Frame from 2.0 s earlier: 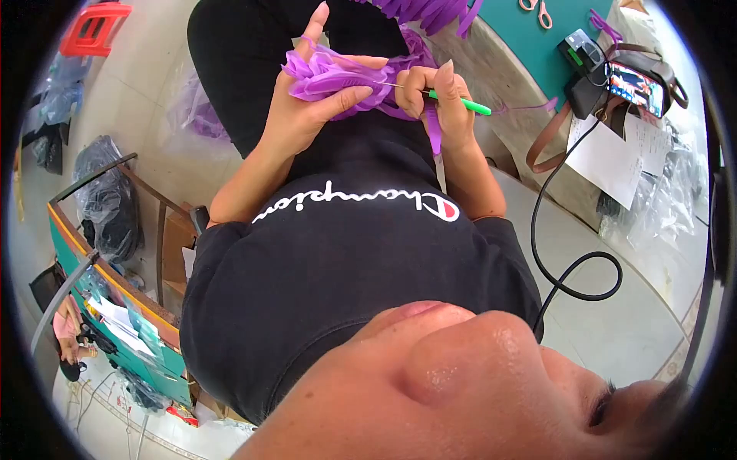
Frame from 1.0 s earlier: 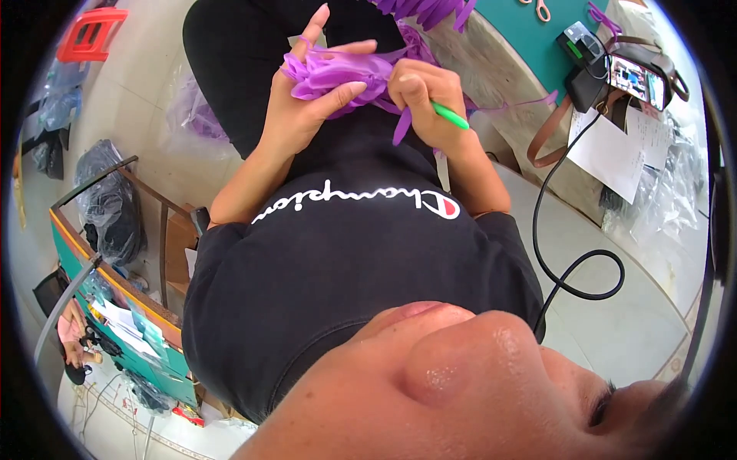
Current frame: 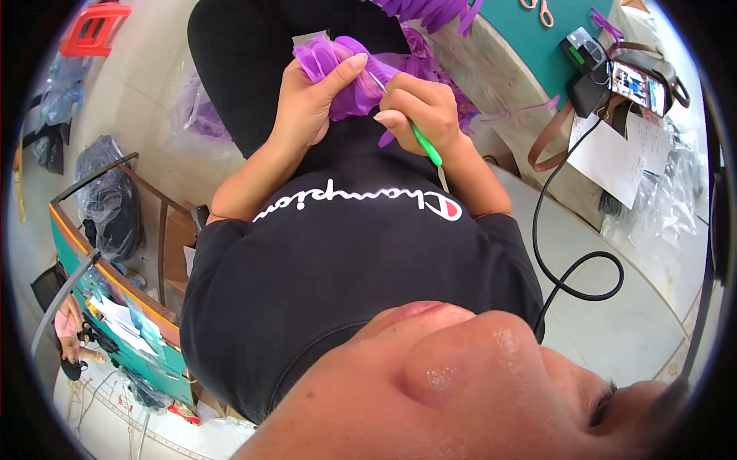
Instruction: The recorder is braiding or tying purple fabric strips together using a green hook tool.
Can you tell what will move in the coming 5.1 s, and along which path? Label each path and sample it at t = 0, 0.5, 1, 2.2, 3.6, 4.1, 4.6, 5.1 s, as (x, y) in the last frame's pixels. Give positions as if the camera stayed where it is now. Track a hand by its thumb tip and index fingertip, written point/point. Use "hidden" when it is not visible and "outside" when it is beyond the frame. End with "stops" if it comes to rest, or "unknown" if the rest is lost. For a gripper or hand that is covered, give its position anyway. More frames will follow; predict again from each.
green-handled hook tool: (420, 139) (429, 108) (500, 87) (453, 102) (420, 138) (459, 76) (419, 83) (445, 92)
bundle of purple fabric strips: (349, 78) (341, 74) (371, 75) (336, 79) (345, 77) (348, 77) (347, 73) (374, 90)
left hand: (358, 59)/(359, 58) (350, 54)/(346, 57) (357, 61)/(340, 9) (364, 82)/(318, 6) (356, 49)/(355, 50) (346, 48)/(344, 42) (367, 74)/(354, 41) (320, 42)/(341, 48)
right hand: (370, 116)/(392, 110) (381, 77)/(391, 112) (452, 68)/(477, 80) (456, 63)/(428, 106) (374, 109)/(394, 108) (430, 35)/(419, 54) (379, 61)/(381, 77) (619, 124)/(591, 134)

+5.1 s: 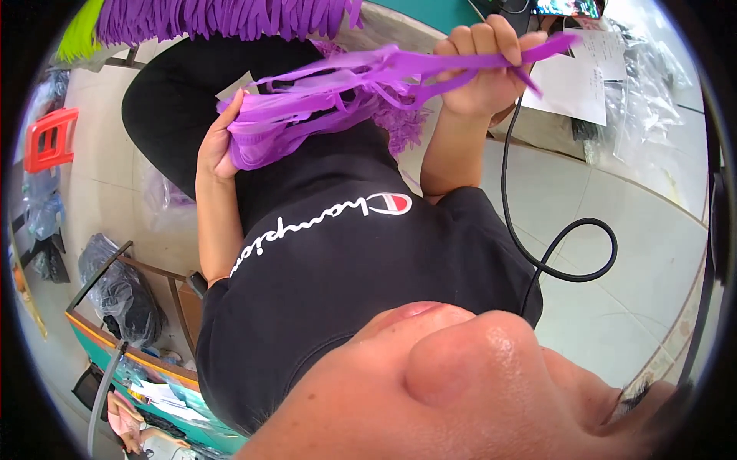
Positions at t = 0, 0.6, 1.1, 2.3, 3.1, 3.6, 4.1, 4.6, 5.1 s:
green-handled hook tool: (351, 94) (385, 93) (369, 92) (410, 17) (344, 144) (355, 54) (321, 90) (453, 80) (352, 46)
bundle of purple fabric strips: (288, 121) (277, 120) (266, 122) (291, 134) (268, 124) (291, 121) (279, 120) (287, 123) (298, 146)
left hand: (236, 94)/(259, 90) (267, 102)/(267, 86) (273, 109)/(267, 93) (281, 132)/(282, 121) (269, 98)/(270, 100) (277, 99)/(280, 92) (280, 100)/(268, 89) (263, 96)/(253, 87) (167, 194)/(178, 191)
right hand: (545, 44)/(516, 67) (392, 59)/(365, 115) (370, 50)/(351, 112) outside/(426, 28) (293, 141)/(319, 130) (352, 19)/(341, 63) (282, 83)/(290, 99) (441, 53)/(409, 75) (656, 109)/(605, 95)

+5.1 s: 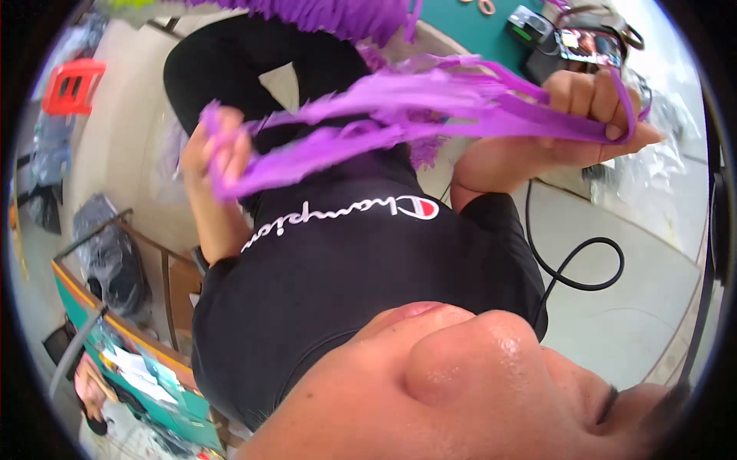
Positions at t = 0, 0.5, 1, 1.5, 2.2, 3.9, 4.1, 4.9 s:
green-handled hook tool: (402, 56) (339, 35) (250, 19) (337, 7) (339, 85) (344, 78) (332, 97) (365, 60)
bundle of purple fabric strips: (357, 127) (315, 130) (284, 124) (265, 98) (282, 108) (264, 105) (265, 107) (277, 98)
left hand: (200, 153)/(211, 154) (280, 84)/(277, 54) (250, 95)/(250, 86) (252, 78)/(239, 50) (280, 88)/(224, 56) (260, 79)/(261, 78) (259, 78)/(259, 76) (276, 86)/(269, 79)
right hand: (656, 144)/(613, 128) (297, 32)/(311, 52) outside outside (290, 84)/(277, 75) (291, 77)/(291, 69) (284, 92)/(285, 80) (307, 76)/(338, 65)

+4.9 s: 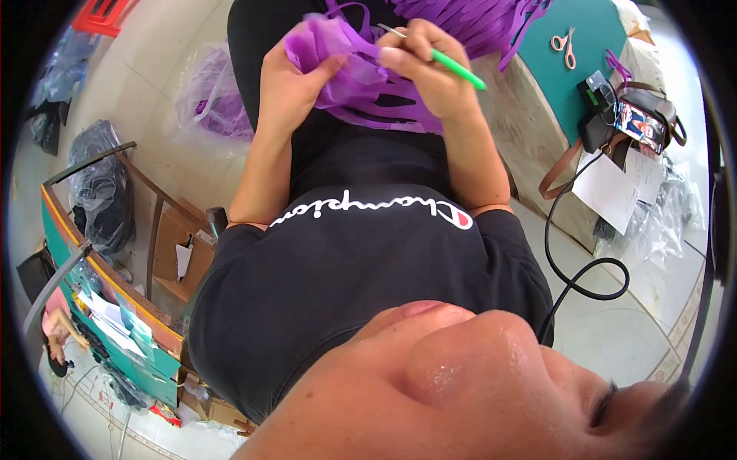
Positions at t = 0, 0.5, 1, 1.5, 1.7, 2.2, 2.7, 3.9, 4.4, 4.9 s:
green-handled hook tool: (450, 64) (458, 33) (449, 67) (435, 75) (438, 62) (503, 10) (418, 105) (524, 74) (462, 73) (427, 70)
bundle of purple fabric strips: (346, 69) (352, 76) (347, 70) (345, 72) (346, 72) (351, 78) (343, 72) (362, 79) (346, 66) (351, 69)
left hand: (346, 55)/(340, 46) (321, 37)/(343, 38) (348, 48)/(352, 38) (344, 54)/(343, 42) (348, 55)/(345, 45) (350, 51)/(352, 48) (349, 48)/(349, 46) (326, 44)/(302, 12) (337, 89)/outside (367, 54)/(336, 0)
right hand: (386, 58)/(422, 58) (424, 6)/(434, 11) (403, 55)/(389, 49) (392, 55)/(387, 50) (400, 38)/(399, 37) outside (374, 76)/(378, 66) (497, 52)/(513, 64) (427, 53)/(394, 63) (385, 55)/(385, 57)

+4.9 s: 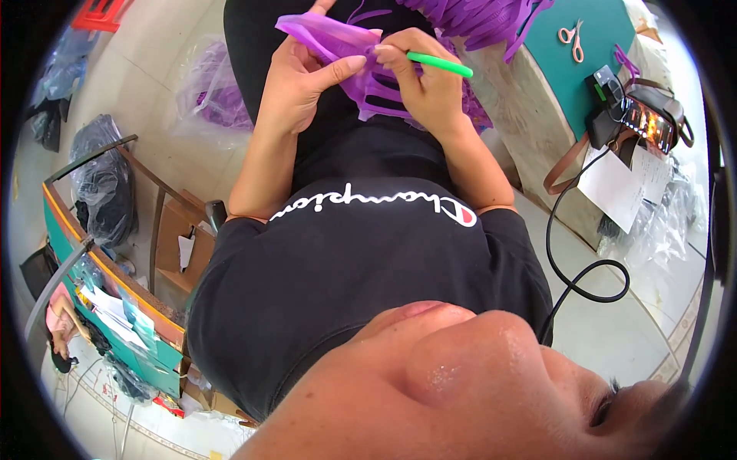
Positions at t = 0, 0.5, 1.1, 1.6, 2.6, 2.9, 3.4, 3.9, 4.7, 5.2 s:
green-handled hook tool: (431, 61) (425, 81) (416, 107) (473, 51) (443, 69) (426, 67) (457, 78) (511, 33) (425, 127) (447, 95)
bundle of purple fabric strips: (351, 60) (351, 56) (344, 60) (348, 58) (355, 54) (363, 53) (354, 46) (385, 58) (366, 63) (371, 67)
left hand: (367, 44)/outside (347, 70)/(357, 58) (349, 40)/(349, 35) (352, 41)/(348, 40) (314, 28)/(349, 27) (367, 50)/(369, 28) (372, 62)/(357, 21) (358, 96)/(366, 33) (358, 44)/(358, 47) (359, 48)/(352, 51)
right hand: (387, 45)/(387, 47) outside (366, 76)/(373, 63) (419, 36)/(421, 42) (394, 33)/(402, 40) (378, 47)/(393, 42) (461, 52)/(414, 59) outside/(461, 19) (382, 95)/(389, 89) (404, 67)/(407, 86)

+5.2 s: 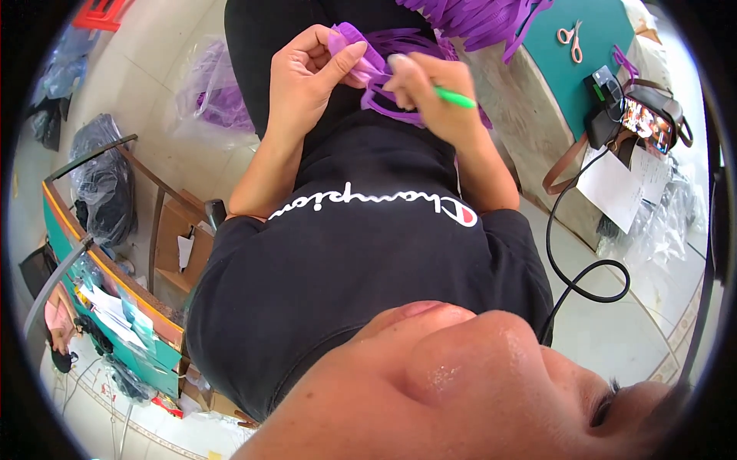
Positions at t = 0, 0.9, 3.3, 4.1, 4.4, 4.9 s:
green-handled hook tool: (446, 94) (551, 97) (610, 177) (446, 72) (454, 93) (467, 86)
bundle of purple fabric strips: (371, 67) (410, 81) (538, 116) (363, 68) (360, 75) (363, 76)
left hand: (358, 48)/(351, 51) (190, 58)/(182, 51) unknown
right hand: (403, 67)/(406, 86) (536, 138)/(538, 118) (582, 140)/(603, 158) (387, 57)/(425, 60) (400, 52)/(424, 57) (433, 68)/(422, 65)

